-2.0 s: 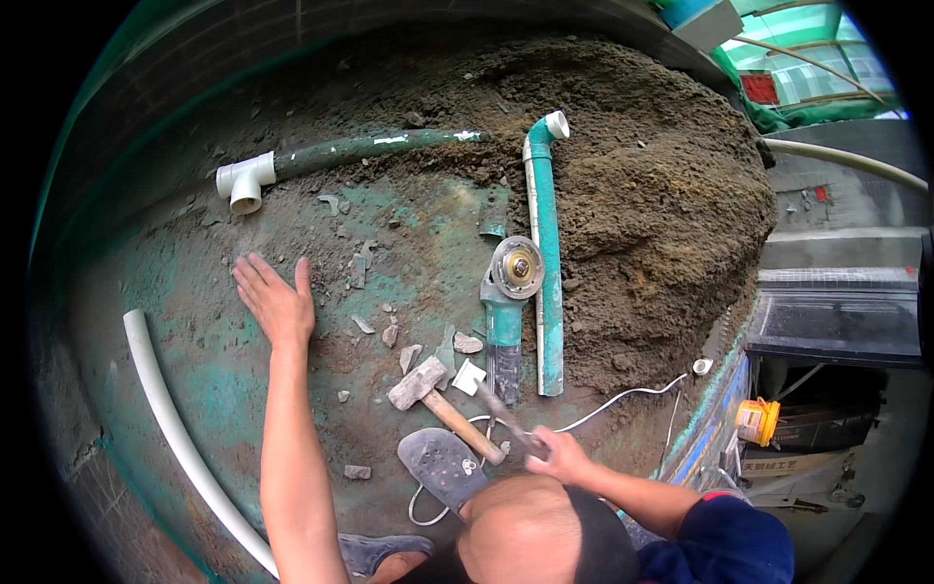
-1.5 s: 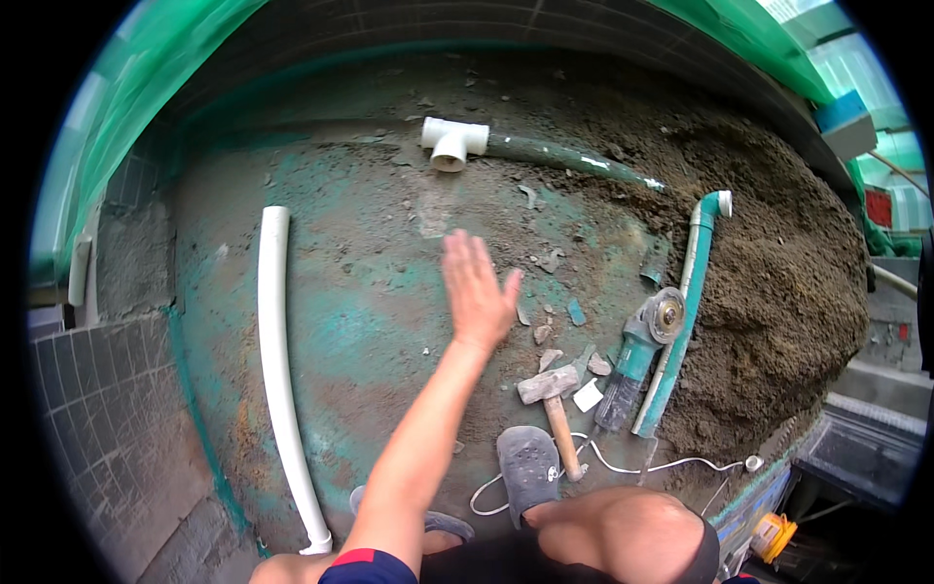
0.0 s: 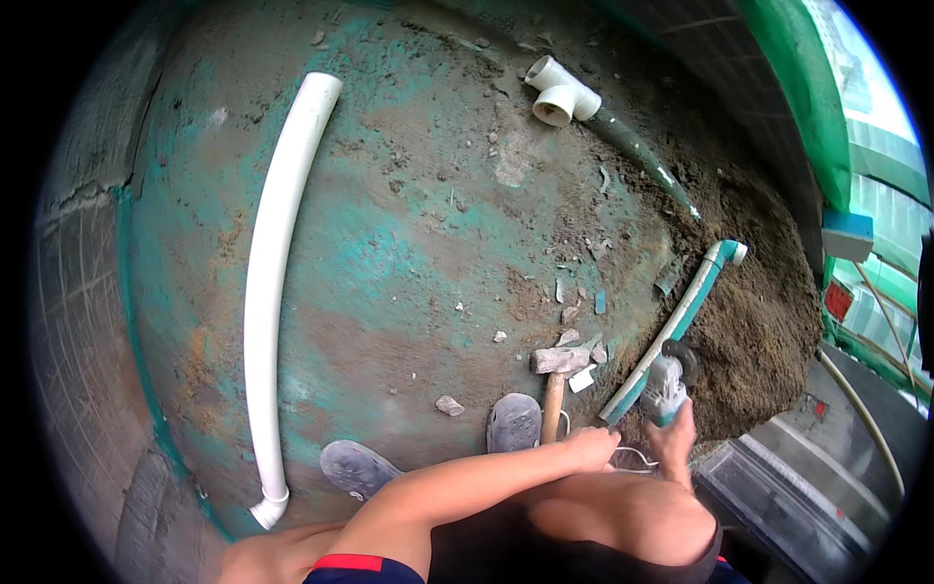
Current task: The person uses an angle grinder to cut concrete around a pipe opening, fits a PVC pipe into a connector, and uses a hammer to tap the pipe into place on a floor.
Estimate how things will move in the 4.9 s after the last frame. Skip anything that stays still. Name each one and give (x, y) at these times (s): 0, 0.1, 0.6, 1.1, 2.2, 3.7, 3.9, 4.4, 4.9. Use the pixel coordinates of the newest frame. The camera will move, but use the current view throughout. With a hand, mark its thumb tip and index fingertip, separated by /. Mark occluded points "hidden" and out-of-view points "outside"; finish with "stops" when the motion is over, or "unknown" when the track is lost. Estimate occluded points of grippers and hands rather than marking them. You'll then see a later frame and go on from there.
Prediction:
teal angle grinder: (667, 401) (692, 421) (677, 321) (624, 290) (560, 262) (547, 247) (555, 260) (551, 259) (558, 263)
left hand: (606, 472)/(606, 445) (612, 468)/(614, 442) (634, 435)/(664, 383) (603, 410)/(598, 338) (610, 346)/(574, 295) (586, 334)/(535, 287) (587, 345)/(537, 293) (583, 344)/(535, 295) (585, 347)/(540, 300)
right hand: (648, 421)/(677, 396) (682, 445)/(708, 417) (683, 339)/(663, 300) (605, 308)/(603, 283) (542, 292)/(575, 258) (532, 279)/(544, 255) (535, 284)/(549, 262) stops

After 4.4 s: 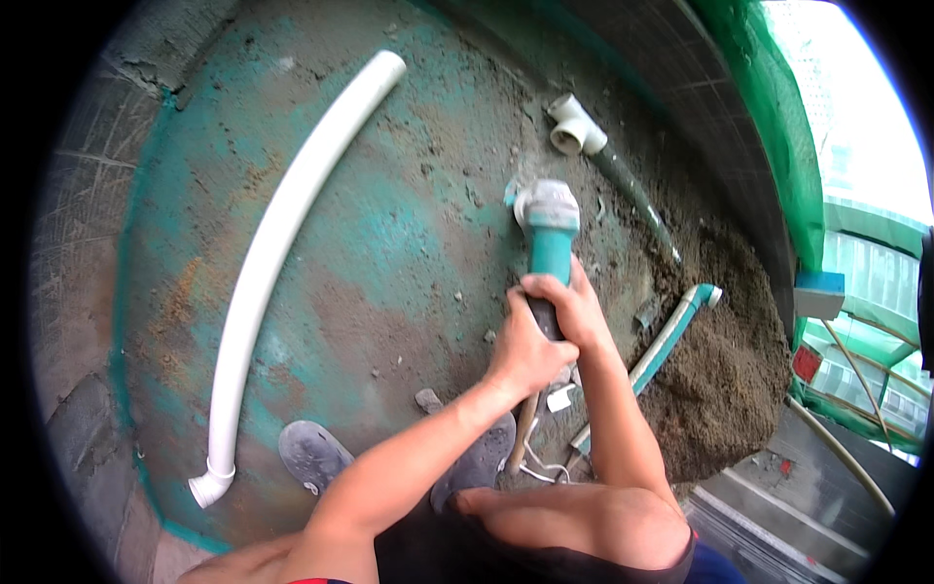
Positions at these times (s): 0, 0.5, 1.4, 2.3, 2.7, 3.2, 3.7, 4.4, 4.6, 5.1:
teal angle grinder: (549, 261) (553, 268) (549, 264) (553, 253) (559, 254) (564, 234) (550, 232) (542, 257) (546, 271) (539, 269)
left hand: (570, 344)/(528, 297) (571, 350)/(530, 305) (572, 347)/(529, 300) (573, 334)/(532, 289) (579, 330)/(537, 281) (583, 317)/(541, 272) (573, 314)/(529, 271) (566, 342)/(520, 299) (566, 354)/(525, 307) (562, 355)/(518, 307)
right hand: (531, 280)/(543, 264) (534, 285)/(545, 271) (533, 284)/(543, 271) (534, 270)/(544, 260) (543, 268)/(552, 259) (547, 252)/(555, 242) (535, 252)/(543, 243) (524, 279)/(533, 264) (528, 292)/(538, 278) (520, 293)/(532, 275)

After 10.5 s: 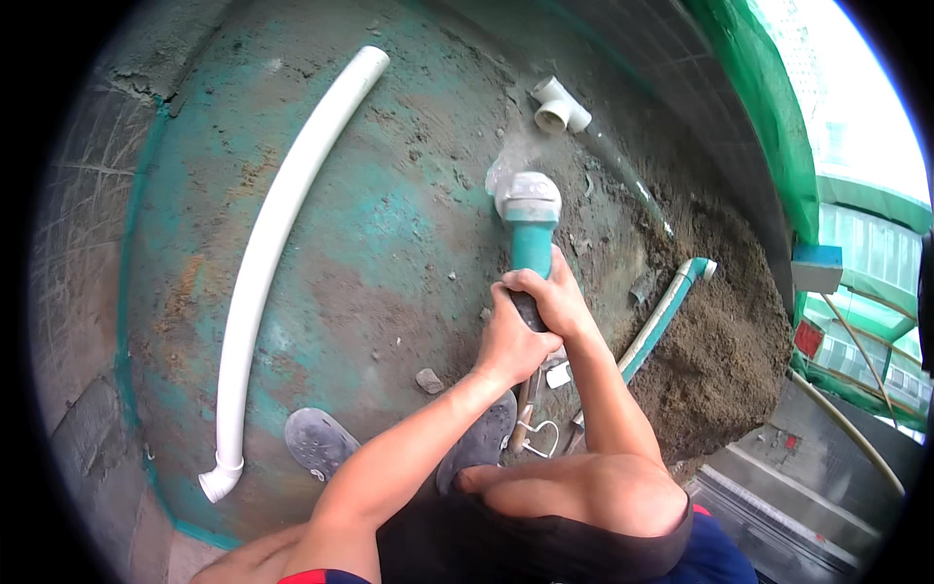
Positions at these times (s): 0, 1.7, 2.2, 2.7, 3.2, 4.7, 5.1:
teal angle grinder: (530, 251) (522, 251) (523, 250) (517, 238) (524, 239) (531, 266) (523, 270)
right hand: (512, 276)/(530, 256) (506, 279)/(519, 255) (505, 273)/(520, 251) (503, 268)/(513, 247) (505, 265)/(517, 248) (510, 287)/(525, 271) (505, 295)/(520, 274)

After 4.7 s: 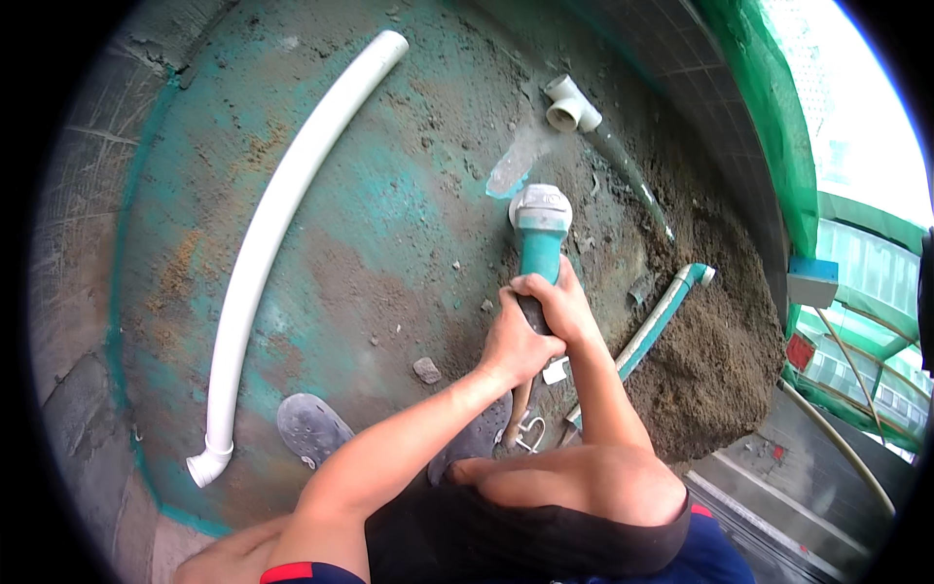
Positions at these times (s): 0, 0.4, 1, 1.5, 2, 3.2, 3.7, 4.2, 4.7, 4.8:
teal angle grinder: (539, 258) (531, 261) (523, 254) (534, 265) (526, 261) (532, 231) (542, 213) (538, 229) (515, 258) (518, 267)
left hand: (560, 340)/(520, 293) (557, 341)/(516, 295) (555, 338)/(512, 296) (560, 342)/(518, 299) (556, 340)/(511, 294) (560, 316)/(517, 272) (564, 299)/(522, 258) (557, 312)/(518, 269) (548, 344)/(506, 302) (546, 350)/(506, 308)
right hand: (518, 277)/(532, 263) (512, 285)/(527, 266) (508, 283)/(521, 261) (516, 288)/(529, 266) (507, 283)/(520, 262) (519, 255)/(527, 241) (525, 236)/(532, 228) (519, 250)/(528, 236) (501, 288)/(515, 266) (500, 293)/(514, 270)

